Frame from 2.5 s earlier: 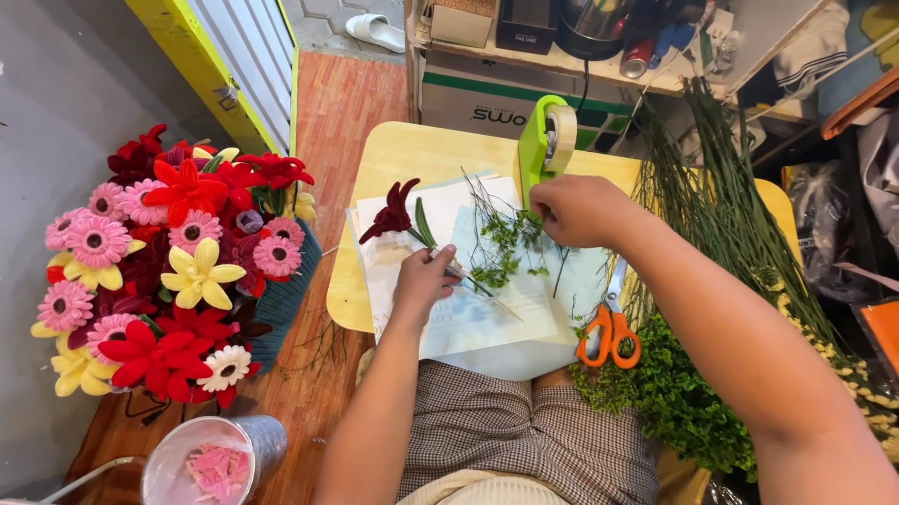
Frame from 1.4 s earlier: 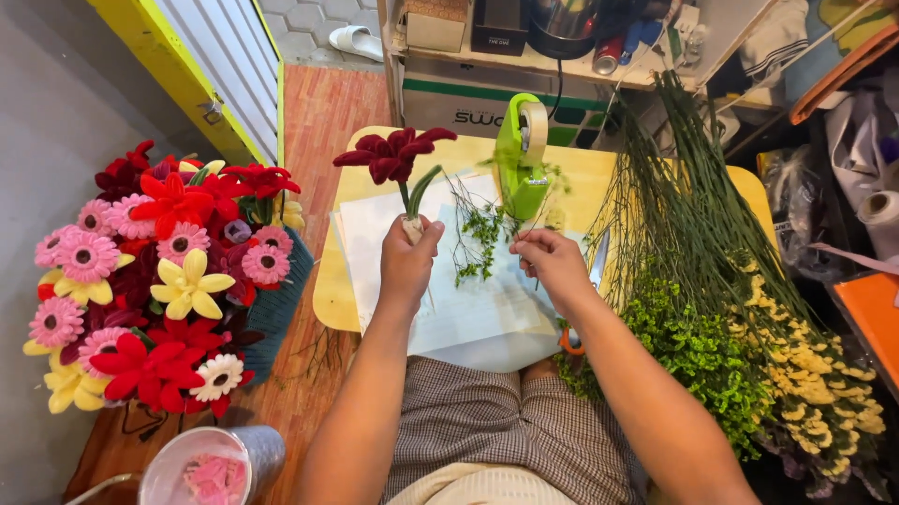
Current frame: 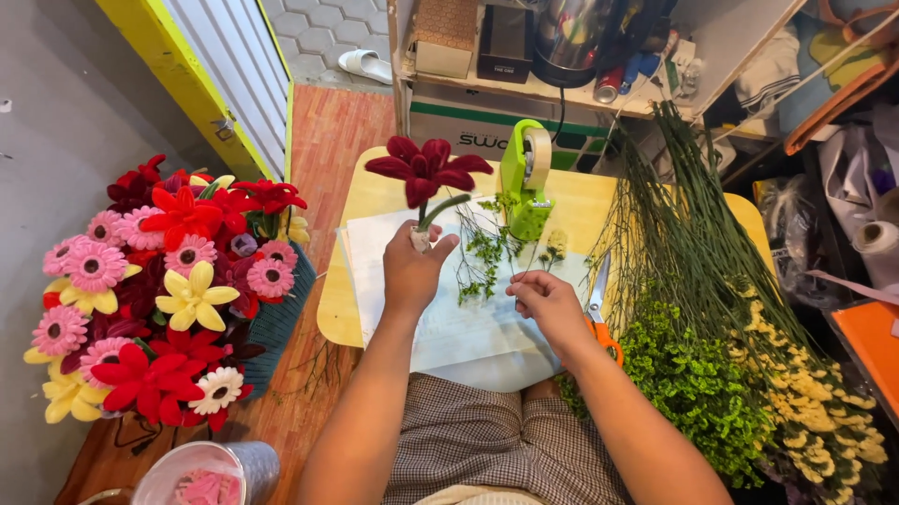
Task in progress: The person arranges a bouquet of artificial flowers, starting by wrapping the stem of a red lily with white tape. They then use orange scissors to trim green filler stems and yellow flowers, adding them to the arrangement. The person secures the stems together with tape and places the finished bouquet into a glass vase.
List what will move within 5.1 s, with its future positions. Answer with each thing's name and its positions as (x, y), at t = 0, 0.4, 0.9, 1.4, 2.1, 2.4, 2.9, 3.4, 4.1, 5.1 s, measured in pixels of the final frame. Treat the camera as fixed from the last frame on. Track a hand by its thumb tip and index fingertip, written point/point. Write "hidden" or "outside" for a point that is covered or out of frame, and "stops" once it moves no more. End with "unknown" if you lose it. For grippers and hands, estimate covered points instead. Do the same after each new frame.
dark red artificial lily: (426, 171) (477, 232) (483, 283) (484, 289) (490, 287) (434, 251) (384, 233) (396, 221) (452, 180) (519, 217)
green filler sprig: (517, 224) (528, 185) (463, 214) (450, 231) (458, 227) (394, 205) (354, 183) (358, 176) (402, 161) (514, 178)
green filler sprig: (476, 278) (476, 278) (476, 278) (476, 278) (476, 278) (476, 278) (476, 278) (492, 256) (527, 292) (477, 233)
left hand: (454, 239)/(437, 242) (487, 249)/(487, 252) (485, 296)/(470, 302) (471, 288)/(461, 292) (454, 279)/(452, 279) (450, 280)/(451, 277) (430, 243)/(427, 273) (450, 242)/(434, 252) (494, 287)/(446, 237) (494, 252)/(466, 247)
right hand: (514, 288)/(509, 282) (498, 266)/(498, 251) (476, 269)/(482, 264) (493, 270)/(497, 265) (483, 272)/(485, 265) (499, 272)/(499, 265) (468, 275)/(474, 270) (495, 275)/(490, 269) (542, 278)/(533, 277) (515, 240)/(534, 230)

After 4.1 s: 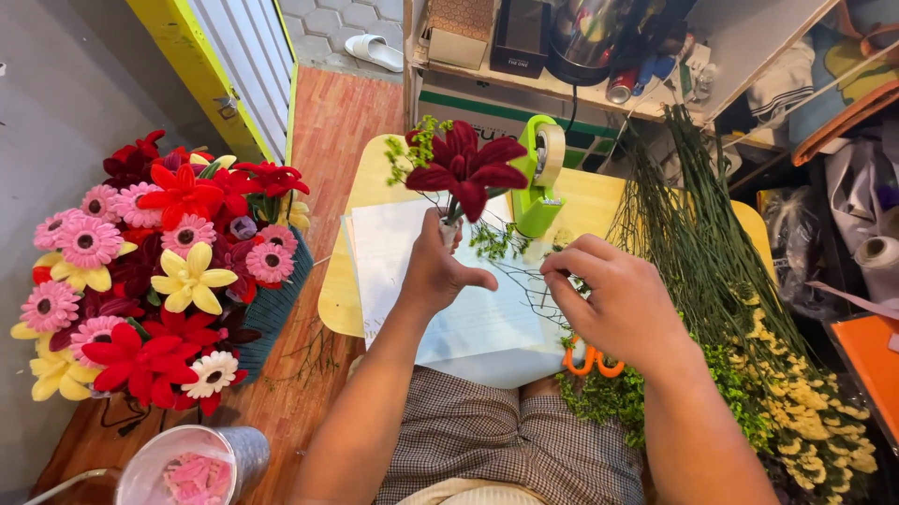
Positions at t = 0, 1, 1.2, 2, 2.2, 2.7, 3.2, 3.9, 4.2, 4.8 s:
dark red artificial lily: (465, 171) (529, 212) (530, 211) (520, 199) (519, 198) (520, 197) (506, 217) (383, 180) (401, 183) (410, 194)
green filler sprig: (416, 149) (527, 173) (526, 171) (485, 152) (483, 152) (482, 151) (471, 164) (351, 132) (372, 132) (384, 139)
green filler sprig: (541, 288) (492, 225) (489, 225) (476, 222) (470, 222) (473, 221) (443, 212) (295, 189) (323, 168) (328, 179)
left hand: (503, 282)/(455, 229) (502, 247)/(474, 240) (505, 253)/(478, 246) (490, 250)/(473, 252) (487, 251)/(474, 256) (497, 245)/(484, 252) (482, 244)/(469, 264) (433, 223)/(428, 228) (438, 220)/(432, 240) (439, 230)/(431, 252)
right hand: (555, 274)/(546, 273) (529, 234)/(549, 225) (514, 233)/(542, 199) (471, 252)/(472, 255) (466, 253)/(472, 251) (470, 256)/(477, 271) (456, 256)/(461, 267) (521, 239)/(521, 236) (501, 231)/(492, 224) (501, 236)/(493, 235)

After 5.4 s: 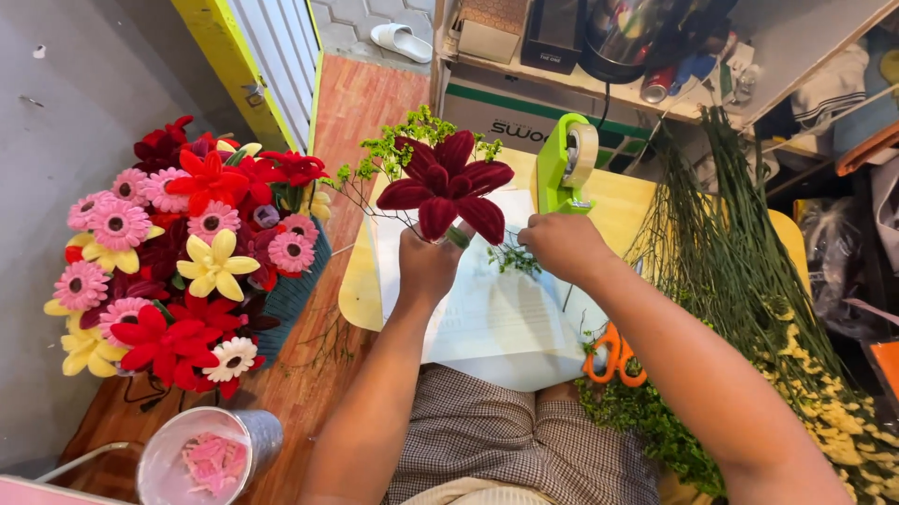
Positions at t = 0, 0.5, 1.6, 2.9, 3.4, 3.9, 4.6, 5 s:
dark red artificial lily: (445, 187) (479, 179) (523, 187) (453, 186) (440, 180) (466, 184) (490, 180) (498, 184)
green filler sprig: (420, 129) (454, 129) (493, 137) (426, 134) (420, 128) (451, 125) (479, 125) (485, 129)
green filler sprig: (361, 167) (396, 159) (439, 169) (366, 167) (354, 155) (380, 151) (413, 145) (417, 149)
green filler sprig: (525, 255) (577, 210) (510, 237) (435, 240) (400, 222) (421, 229) (442, 235) (447, 233)
green filler sprig: (506, 258) (506, 258) (506, 258) (506, 258) (497, 248) (562, 209) hidden hidden
left hand: (477, 227)/(458, 252) (516, 264)/(478, 253) (524, 261)/(518, 257) (477, 232)/(474, 263) (473, 217)/(460, 252) (481, 229)/(493, 231) (525, 276)/(493, 261) (531, 287)/(521, 253)
right hand: (536, 247)/(532, 248) (560, 244)/(567, 230) (506, 249)/(513, 249) (536, 244)/(538, 235) (501, 235)/(499, 230) (573, 224)/(572, 217) (516, 254)/(522, 251) (510, 248)/(516, 246)

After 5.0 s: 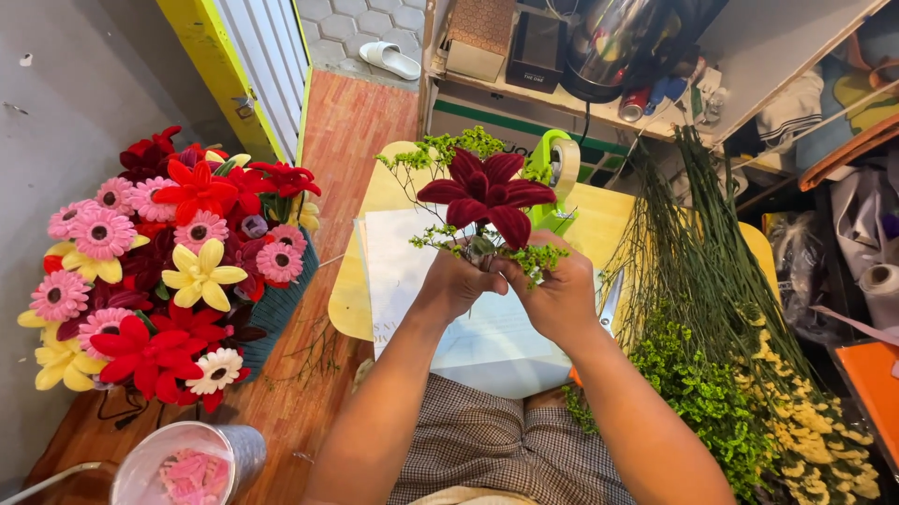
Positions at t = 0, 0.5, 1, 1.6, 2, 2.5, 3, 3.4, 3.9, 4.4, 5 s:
dark red artificial lily: (486, 195) (493, 215) (502, 248) (461, 229) (475, 244) (508, 270) (521, 279) (522, 285) (474, 251) (473, 236) (535, 248)
green filler sprig: (473, 143) (488, 155) (490, 182) (446, 160) (466, 174) hidden hidden hidden hidden hidden hidden
green filler sprig: (407, 161) (424, 168) (422, 193) (374, 195) (391, 199) (427, 215) (444, 217) (440, 222) hidden hidden hidden
green filler sprig: (438, 240) (441, 258) (451, 300) (415, 299) (421, 306) (443, 322) (454, 328) (455, 337) hidden hidden hidden
green filler sprig: (535, 260) (534, 279) (548, 300) (517, 286) (519, 309) (545, 342) (558, 357) (555, 363) hidden hidden hidden
yellow flower sprig: (573, 254) (573, 254) (573, 254) (571, 263) (620, 261) (637, 222) (616, 252) (610, 262) (553, 212) (544, 198) (610, 226)
left hand: (518, 294)/(508, 262) (519, 303)/(516, 267) (473, 242)/(483, 230) (477, 242)/(487, 234) (484, 244)/(493, 237) (510, 261)/(518, 257) (523, 262)/(530, 261) (524, 264)/(530, 266) (511, 271)/(516, 275) (529, 281)/(532, 289) (579, 300)/(580, 312)
right hand: (497, 255)/(503, 253) (504, 263)/(509, 270) (506, 276)/(517, 266) (561, 287)/(569, 312) (598, 290)/(597, 301) (572, 258)/(572, 266) (562, 282)/(571, 308) (559, 291)/(583, 321) (562, 301)/(567, 282) (610, 345)/(612, 333) (797, 318)/(799, 311)

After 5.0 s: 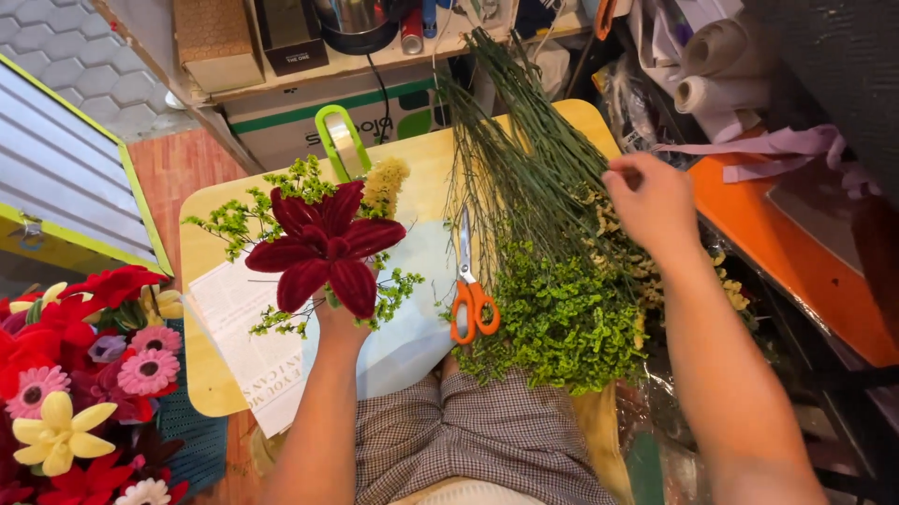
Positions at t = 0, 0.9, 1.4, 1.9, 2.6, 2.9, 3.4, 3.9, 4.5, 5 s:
dark red artificial lily: (324, 247) (377, 170) (345, 174) (411, 165) (369, 158) (357, 159) (350, 161) (345, 163) stops
yellow flower sprig: (384, 187) (441, 117) (396, 119) (470, 136) (429, 114) (414, 112) (403, 112) (395, 113) stops
yellow flower sprig: (604, 206) (497, 183) (440, 259) (437, 270) (422, 251) (413, 251) (408, 252) stops
orange-handled scissors: (471, 290) (471, 290) (471, 290) (471, 290) (465, 294) (459, 282) (521, 259) (529, 228) (534, 209) (509, 210)
left hand: (401, 270)/(404, 283) (430, 224)/(445, 239) (419, 224)/(413, 254) (450, 230)/(430, 248) (425, 223)/(411, 257) (417, 223)/(404, 256) (413, 221)/(401, 256) stops
right hand: (610, 177)/(610, 169) (502, 161)/(484, 164) (457, 236)/(439, 229) (465, 255)/(442, 243) (462, 313)/(473, 263) (450, 304)/(478, 276) (523, 263)/(508, 270) (535, 219)/(512, 240) (535, 206)/(511, 213) (506, 215)/(489, 214)

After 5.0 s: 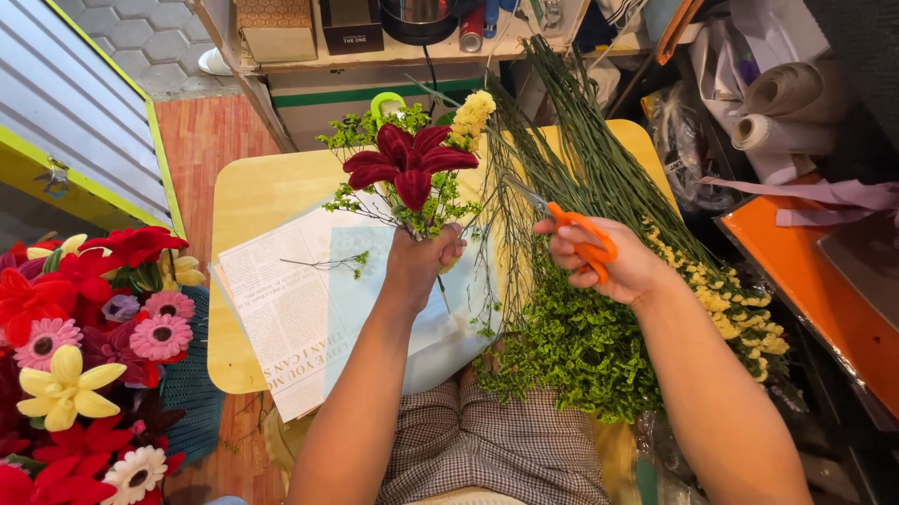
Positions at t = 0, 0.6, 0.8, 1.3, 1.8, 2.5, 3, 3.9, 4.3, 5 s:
dark red artificial lily: (409, 163) (404, 164) (397, 166) (404, 219) (439, 259) (441, 256) (427, 251) (431, 244) (427, 236) (413, 218)
yellow flower sprig: (471, 119) (468, 120) (461, 121) (491, 173) (524, 226) (536, 255) (518, 251) (522, 268) (519, 262) (505, 205)
yellow flower sprig: (452, 258) (446, 259) (441, 262) (442, 192) (443, 103) (376, 129) (381, 159) (393, 146) (401, 140) (352, 130)
orange-handled scissors: (569, 229) (556, 224) (536, 239) (505, 277) stops
left hand: (460, 230)/(448, 260) (453, 229)/(443, 262) (450, 232)/(438, 260) (420, 251)/(421, 273) (418, 264)/(414, 282) (413, 277)/(406, 294) (410, 280)/(388, 293) (428, 275)/(419, 292) (427, 269)/(410, 293) (414, 250)/(407, 279)
right hand: (564, 232)/(543, 229) (546, 225)/(531, 223) (532, 254)/(520, 250) (490, 229)/(486, 224) (463, 202)/(456, 191) (441, 205)/(426, 214) (444, 204)/(419, 215) (441, 218)/(433, 213) (465, 240)/(459, 227) (482, 258)/(470, 243)

